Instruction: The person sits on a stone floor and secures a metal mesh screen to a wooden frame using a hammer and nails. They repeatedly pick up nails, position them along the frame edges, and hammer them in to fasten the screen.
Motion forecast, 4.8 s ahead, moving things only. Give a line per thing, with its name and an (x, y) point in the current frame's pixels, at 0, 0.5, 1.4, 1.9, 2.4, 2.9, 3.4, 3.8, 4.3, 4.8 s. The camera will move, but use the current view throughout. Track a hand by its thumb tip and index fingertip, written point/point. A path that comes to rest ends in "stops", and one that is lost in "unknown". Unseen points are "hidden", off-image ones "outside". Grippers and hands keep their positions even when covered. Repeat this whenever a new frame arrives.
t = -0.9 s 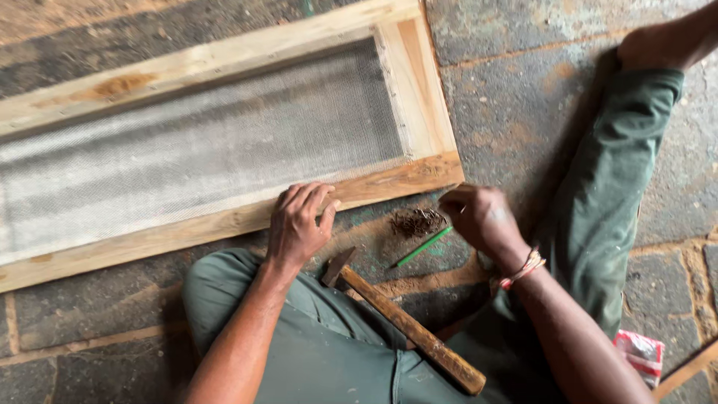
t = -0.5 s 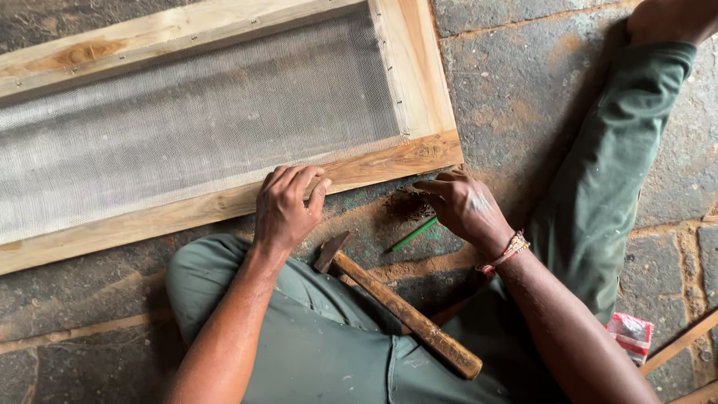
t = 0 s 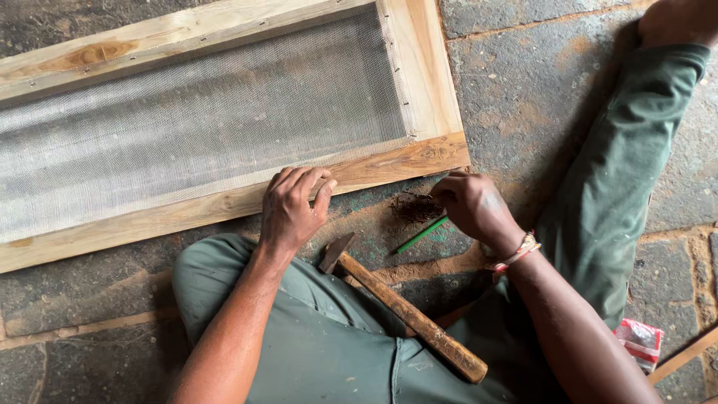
wooden-handled hammer: (399, 306) (399, 306) (399, 306) (399, 306) (399, 306) (392, 300) (480, 187) (459, 170) (460, 176) (449, 168)
small metal nail: hidden (412, 193) (389, 147) (388, 151) (391, 150) (394, 150) (399, 146) (400, 146) (402, 148) hidden
left hand: (329, 184)/(325, 176) (402, 201)/(402, 195) (384, 146)/(378, 150) (385, 147)/(379, 155) (387, 151)/(384, 155) (391, 152)/(386, 153) (393, 148)/(391, 150) (394, 151)/(392, 150) (391, 154)/(392, 157) (383, 157)/(379, 137)
right hand: (437, 195)/(433, 195) (422, 192)/(418, 198) (415, 157)/(407, 143) (416, 167)/(403, 152) (415, 175)/(406, 158) (385, 319)/(397, 310) (491, 210)/(494, 175) (455, 181)/(444, 147) (458, 187)/(444, 151) (450, 174)/(438, 140)

